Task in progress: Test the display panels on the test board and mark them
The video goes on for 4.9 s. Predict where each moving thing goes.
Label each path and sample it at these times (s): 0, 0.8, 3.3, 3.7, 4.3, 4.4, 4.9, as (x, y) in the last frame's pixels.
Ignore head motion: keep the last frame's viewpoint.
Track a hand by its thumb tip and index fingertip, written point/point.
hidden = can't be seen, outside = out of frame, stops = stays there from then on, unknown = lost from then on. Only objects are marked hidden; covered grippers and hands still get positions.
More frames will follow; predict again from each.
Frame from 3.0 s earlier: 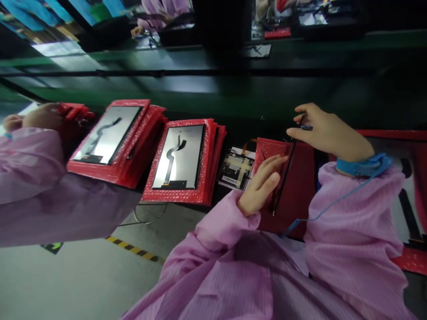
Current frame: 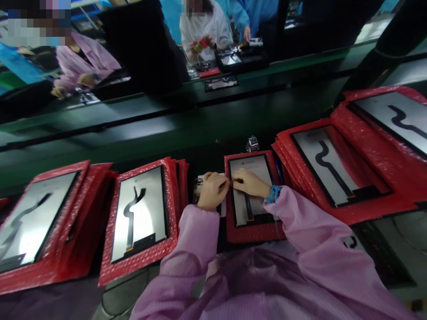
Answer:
display panel with ribbon cable: (253, 190) (252, 189) (137, 206) (135, 210) stops
red bubble wrap sleeve: (254, 197) (254, 196) (139, 213) (137, 217) stops
display panel with ribbon cable: (336, 164) (336, 164) (336, 164) (335, 165) (314, 194) (282, 197) (254, 192)
red bubble wrap sleeve: (338, 170) (338, 170) (338, 170) (336, 172) (315, 197) (283, 203) (256, 199)
orange flex connector cable: (230, 180) (212, 163) stops
left hand: (227, 181)/(228, 187) (255, 217)/(252, 195) (147, 243)/(131, 229) unknown
right hand: (232, 184)/(237, 186) (265, 153)/(261, 153) (243, 206)/(237, 192) (323, 207)/(330, 201) (294, 247)/(279, 246) (288, 255)/(272, 247) (282, 182)/(282, 179)

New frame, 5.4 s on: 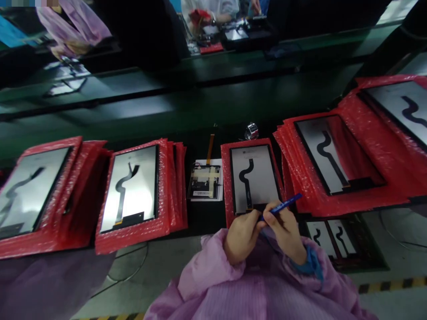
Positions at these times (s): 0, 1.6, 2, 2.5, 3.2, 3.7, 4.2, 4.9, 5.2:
blue marker pen: (282, 207) hidden (405, 175) outside (283, 200) (281, 156) (278, 161) stops
small blue pen cap: (261, 219) (237, 205) (236, 205) (237, 209) (259, 212) hidden hidden hidden hidden
orange flex connector cable: (211, 148) (211, 148) (211, 148) (211, 148) (211, 148) (211, 148) (208, 140) (215, 151) (232, 169)
left hand: (266, 224)/(262, 226) (241, 204)/(241, 204) (242, 204)/(240, 203) (243, 209)/(244, 207) (263, 214)/(263, 217) (215, 156)/(211, 153) (208, 147)/(196, 136) (216, 150)/(221, 158) (227, 165)/(229, 170)

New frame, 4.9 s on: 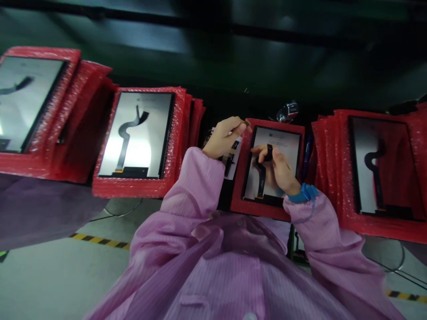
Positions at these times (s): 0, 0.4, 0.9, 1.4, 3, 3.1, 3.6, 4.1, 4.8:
display panel with ribbon cable: (272, 166) (272, 166) (272, 166) (272, 166) (272, 166) (272, 166) (272, 168) (266, 162) (233, 143)
orange flex connector cable: (244, 124) (254, 150) (256, 151) (256, 151) (236, 142) (236, 142) (236, 142) hidden hidden
left hand: (247, 123)/(247, 135) (251, 145)/(250, 150) (251, 152)/(249, 158) (251, 152)/(249, 157) (231, 174)/(231, 164) (232, 174)/(231, 164) (249, 190)/(253, 177) (238, 166)/(243, 168) (203, 141)/(225, 142)
right hand: (273, 148)/(258, 161) (260, 157)/(263, 166) (258, 156)/(259, 164) (258, 156)/(258, 163) (277, 149)/(269, 145) (278, 148)/(269, 145) (286, 192)/(293, 180) (288, 214)/(298, 181) (253, 178)/(265, 154)

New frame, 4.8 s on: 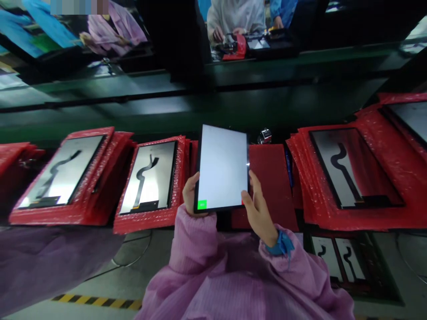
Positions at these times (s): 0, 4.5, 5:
display panel with ribbon cable: (223, 168) (240, 156) (241, 156)
left hand: (199, 170)/(217, 168) (203, 166)/(213, 163) (209, 167)/(209, 163)

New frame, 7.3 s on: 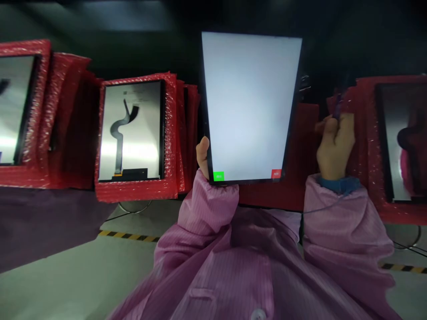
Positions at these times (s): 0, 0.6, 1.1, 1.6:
display panel with ribbon cable: (250, 108) (251, 107) (256, 98) (257, 98)
blue marker pen: (337, 114) (370, 153) (285, 186) hidden
clear protective film: (250, 108) (251, 107) (256, 98) (257, 98)
right hand: (334, 121)/(324, 118) (351, 143)/(340, 142) (266, 174)/(268, 180) unknown

